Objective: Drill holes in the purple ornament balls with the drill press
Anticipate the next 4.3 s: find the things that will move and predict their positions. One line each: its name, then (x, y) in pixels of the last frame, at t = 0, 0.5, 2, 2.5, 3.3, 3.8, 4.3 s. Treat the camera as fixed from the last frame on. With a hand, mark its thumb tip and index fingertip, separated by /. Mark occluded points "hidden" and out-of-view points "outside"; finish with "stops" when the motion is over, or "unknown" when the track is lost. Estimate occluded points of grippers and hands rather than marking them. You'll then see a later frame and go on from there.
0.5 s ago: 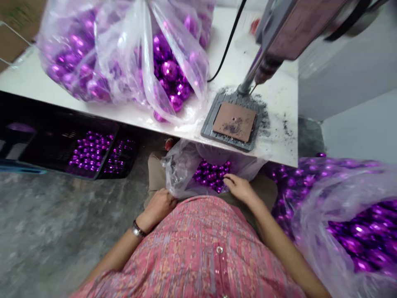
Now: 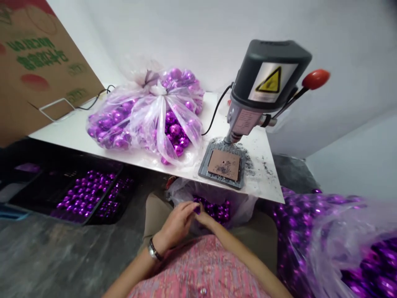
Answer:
purple ornament ball: hidden hidden (213, 184) (221, 196) (218, 153) (224, 157) (225, 155)
open clear plastic bag of purple balls: (212, 207) (205, 213) (212, 210) stops
left hand: (192, 211)/(200, 204) (189, 225)/(189, 227) (209, 182)/(215, 182) (218, 191)/(217, 200) (223, 158)/(219, 152) (226, 164)/(223, 149) (229, 164)/(226, 152)

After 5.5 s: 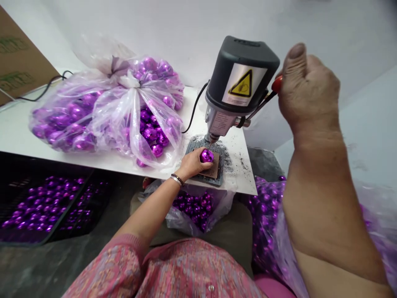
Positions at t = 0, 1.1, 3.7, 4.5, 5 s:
drill press lever with red knob: (272, 94) (259, 141) hidden hidden hidden
purple ornament ball: hidden hidden (186, 158) (200, 155) (205, 156)
left hand: (211, 164)/(207, 150) (211, 163)/(208, 151) (189, 157)/(187, 155) (205, 160)/(202, 148) (208, 164)/(207, 152)
right hand: (298, 35)/(277, 82) (258, 142)/(254, 130) unknown

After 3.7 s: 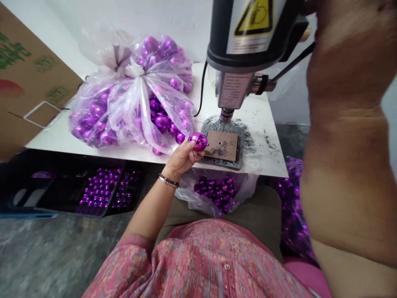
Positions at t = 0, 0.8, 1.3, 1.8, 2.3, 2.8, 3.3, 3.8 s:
drill press lever with red knob: hidden hidden hidden (294, 101) (282, 115) (298, 72) (297, 74) (296, 75)
purple ornament ball: (198, 142) (214, 137) (220, 137) (221, 137) (222, 137) (219, 140) hidden hidden
left hand: (201, 140)/(200, 139) (221, 142)/(216, 129) (224, 146)/(222, 134) (224, 146)/(223, 136) (225, 146)/(223, 137) (224, 149)/(220, 135) (200, 160)/(200, 147) (182, 149)/(176, 135)

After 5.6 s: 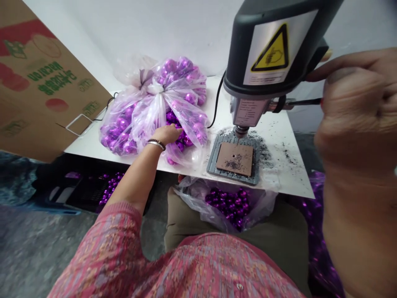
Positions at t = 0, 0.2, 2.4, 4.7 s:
drill press lever with red knob: (310, 102) (313, 101) (308, 102) (317, 94)
purple ornament ball: hidden (179, 131) (236, 150) hidden
left hand: (182, 131)/(179, 128) (184, 136)/(178, 127) (240, 159)/(237, 147) (190, 143)/(188, 136)
right hand: (350, 74)/(302, 75) (354, 73)/(300, 78) (328, 84)/(357, 98) (370, 42)/(354, 87)

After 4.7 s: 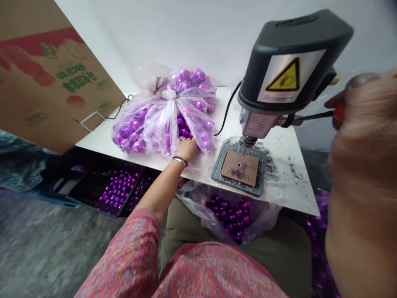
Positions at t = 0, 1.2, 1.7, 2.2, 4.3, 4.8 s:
purple ornament ball: hidden (231, 157) (235, 156) (240, 158) hidden hidden
left hand: (197, 148)/(195, 141) (237, 162)/(233, 152) (238, 164)/(237, 152) (242, 167)/(244, 153) (233, 210)/(235, 184) (190, 156)/(189, 149)
right hand: (374, 75)/(360, 111) (373, 45)/(351, 93) (360, 45)/(345, 97) (349, 53)/(356, 94) unknown

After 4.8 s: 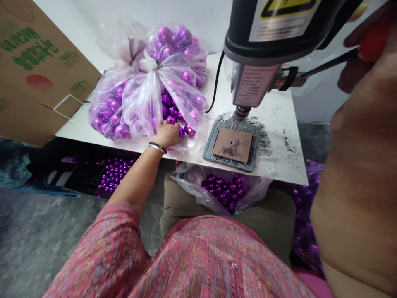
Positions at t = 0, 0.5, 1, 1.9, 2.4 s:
drill press lever with red knob: hidden (342, 59) (333, 63) (337, 68) (311, 82)
purple ornament ball: (179, 132) (203, 139) (227, 135) (234, 136) (235, 136)
left hand: (180, 138)/(179, 130) (206, 139)/(206, 132) (231, 139)/(228, 131) (236, 145)/(235, 133) (237, 145)/(236, 134)

